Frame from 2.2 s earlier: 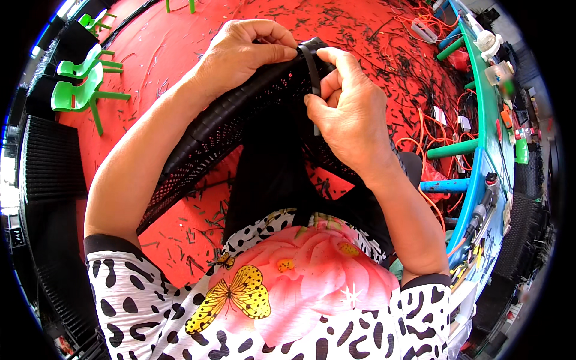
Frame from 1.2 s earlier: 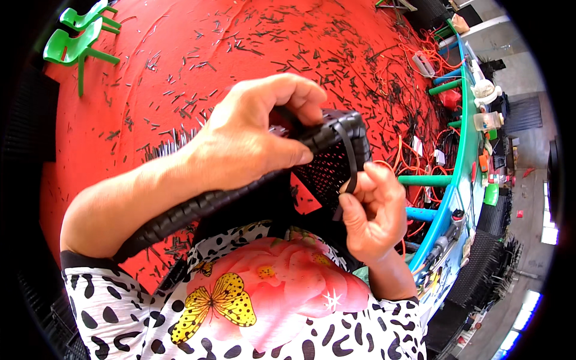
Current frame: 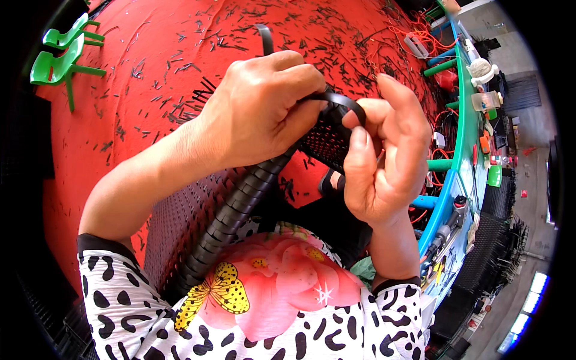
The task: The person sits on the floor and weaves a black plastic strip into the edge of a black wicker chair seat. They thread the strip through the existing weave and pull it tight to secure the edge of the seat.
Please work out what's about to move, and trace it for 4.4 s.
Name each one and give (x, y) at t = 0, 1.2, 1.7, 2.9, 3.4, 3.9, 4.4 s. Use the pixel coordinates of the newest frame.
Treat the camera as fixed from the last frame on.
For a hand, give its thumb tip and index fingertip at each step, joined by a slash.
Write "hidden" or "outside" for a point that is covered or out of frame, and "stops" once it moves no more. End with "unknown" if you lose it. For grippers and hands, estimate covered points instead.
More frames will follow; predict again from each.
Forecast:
black wicker chair seat: (252, 189) (246, 181) (238, 192) (240, 177) (243, 178) (246, 180) (249, 187)
black plastic strip: (337, 99) (329, 102) (312, 111) (316, 106) (320, 103) (321, 114) (329, 120)
left hand: (306, 102)/(316, 89) (295, 123)/(302, 103) (282, 126)/(274, 122) (285, 107)/(297, 95) (295, 109)/(296, 98) (296, 111)/(295, 99) (296, 110)/(290, 104)
right hand: (354, 128)/(370, 83) (331, 104)/(328, 75) (321, 112)/(325, 102) (329, 117)/(325, 110) (336, 129)/(321, 108) (321, 146)/(306, 123) (343, 138)/(345, 119)

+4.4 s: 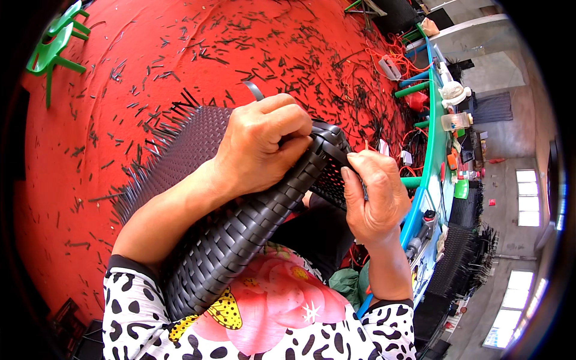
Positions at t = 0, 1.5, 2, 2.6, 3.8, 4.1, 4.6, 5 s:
black wicker chair seat: (252, 211) (265, 206) (264, 200) (270, 199) (274, 164) (279, 167) (279, 168) (276, 175)
black plastic strip: (333, 151) (340, 140) (343, 129) (346, 144) (302, 146) stops
left hand: (299, 138)/(298, 133) (295, 142)/(299, 134) (284, 133)/(296, 126) (301, 137)/(296, 131) (286, 125)/(300, 125) stops
right hand: (343, 167)/(350, 152) (392, 145)/(399, 137) (383, 139)/(388, 131) (396, 163)/(403, 155) (301, 161)/(298, 148) (316, 164)/(318, 151) (308, 155)/(311, 140) (308, 154)/(313, 134)

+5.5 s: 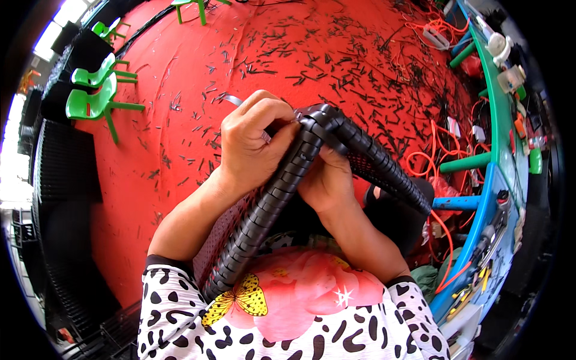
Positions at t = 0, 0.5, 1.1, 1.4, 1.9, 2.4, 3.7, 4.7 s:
black wicker chair seat: (279, 189) (271, 200) (271, 201) (271, 199) (271, 213) (268, 217) (262, 225) (225, 151)
black plastic strip: (322, 133) (332, 133) (333, 133) (335, 135) (335, 135) (334, 138) stops
left hand: (290, 124)/(292, 117) (302, 131)/(296, 123) (302, 138)/(301, 127) (303, 137)/(301, 129) (292, 151)/(301, 135) (287, 160)/(300, 140) (307, 163)/(295, 144) (303, 197)/(298, 141)
right hand: (318, 138)/(313, 121) (320, 138)/(302, 128) (330, 134)/(301, 126) (333, 134)/(302, 126) (333, 142)/(304, 129) (328, 143)/(303, 128) (329, 144)/(300, 124) (332, 149)/(304, 137)

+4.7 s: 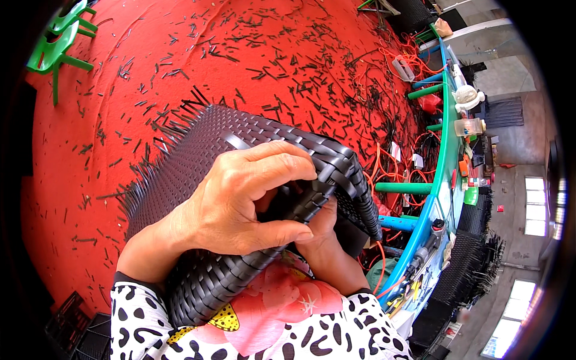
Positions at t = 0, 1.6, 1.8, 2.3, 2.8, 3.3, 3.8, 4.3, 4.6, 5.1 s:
black wicker chair seat: (203, 162) (243, 142) (242, 141) (241, 136) (192, 174) (190, 171) (197, 173) (195, 172) (195, 162) (194, 167)
black plastic strip: (338, 178) (334, 178) (334, 177) (340, 177) (331, 163) (326, 163) (326, 168) (327, 163) (327, 150) (326, 153)
left hand: (304, 237)/(307, 176) (291, 238)/(311, 171) (289, 235)/(310, 166) (287, 231)/(310, 141) (282, 225)/(313, 135) (286, 220)/(316, 130) (291, 232)/(313, 140) (287, 230)/(312, 130) (284, 228)/(310, 128) (283, 229)/(309, 123)
right hand: (326, 183)/(293, 159) (322, 179)/(293, 166) (321, 175)/(289, 164) (306, 212)/(320, 190) (342, 175)/(349, 166) (336, 184)/(336, 165) (344, 186)/(337, 177) (351, 170)/(346, 157) (351, 146)/(343, 146) (353, 171)/(346, 152)

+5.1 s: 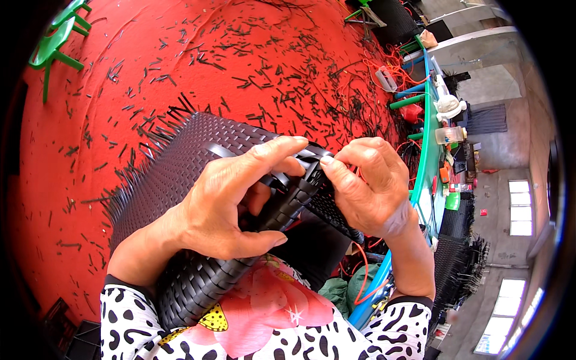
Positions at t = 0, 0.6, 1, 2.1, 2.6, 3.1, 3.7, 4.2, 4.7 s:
black wicker chair seat: (189, 171) (191, 170) (196, 166) (183, 164) (178, 171) (236, 209) (232, 209) (240, 213) (232, 206)
black plastic strip: (312, 160) (311, 165) (311, 165) (315, 155) (321, 151) (336, 126) (335, 139) (342, 146) (340, 146)
left hand: (272, 231)/(298, 133) (272, 229)/(298, 137) (279, 228)/(297, 135) (286, 200)/(299, 152) (283, 200)/(298, 144) (300, 150)/(300, 128) (303, 136)/(300, 132) (307, 151)/(303, 142) (303, 152)/(315, 124)
right hand: (336, 177)/(330, 160) (329, 186)/(320, 174) (330, 185)/(321, 173) (338, 166)/(329, 154) (347, 150)/(348, 138) (358, 105)/(355, 91) (333, 166)/(335, 156) (316, 195)/(314, 173) (302, 199)/(308, 168)

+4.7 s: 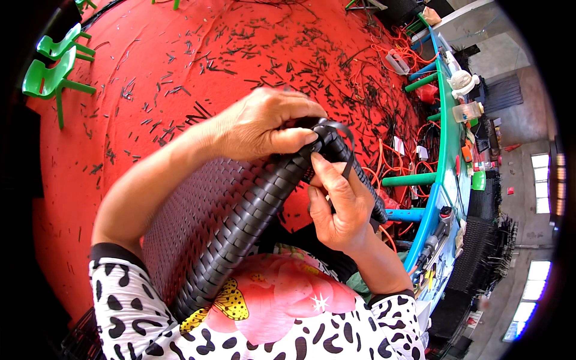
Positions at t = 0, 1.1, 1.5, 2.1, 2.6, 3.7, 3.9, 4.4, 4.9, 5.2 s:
black wicker chair seat: (248, 198) (266, 207) (268, 191) (278, 179) (280, 198) (261, 218) stops
black plastic strip: (344, 130) (326, 157) (313, 140) (299, 143) (309, 150) (326, 153) (326, 153) (324, 151) (326, 152) (328, 154)
left hand: (308, 141)/(319, 113) (304, 149)/(298, 127) (304, 142)/(291, 135) (299, 136)/(294, 134) (298, 145)/(296, 144) (305, 150)/(297, 148) (304, 152)/(298, 150) (303, 149)/(297, 149) (305, 152)/(298, 150) (301, 154)/(296, 151)
right hand: (314, 186)/(314, 155) (314, 190)/(313, 185) (291, 166)/(294, 162) (308, 153)/(314, 137) (309, 160)/(307, 141) (317, 159)/(282, 140) (318, 155)/(287, 142) (317, 151)/(296, 149) (318, 158)/(278, 143) (321, 161)/(300, 140)

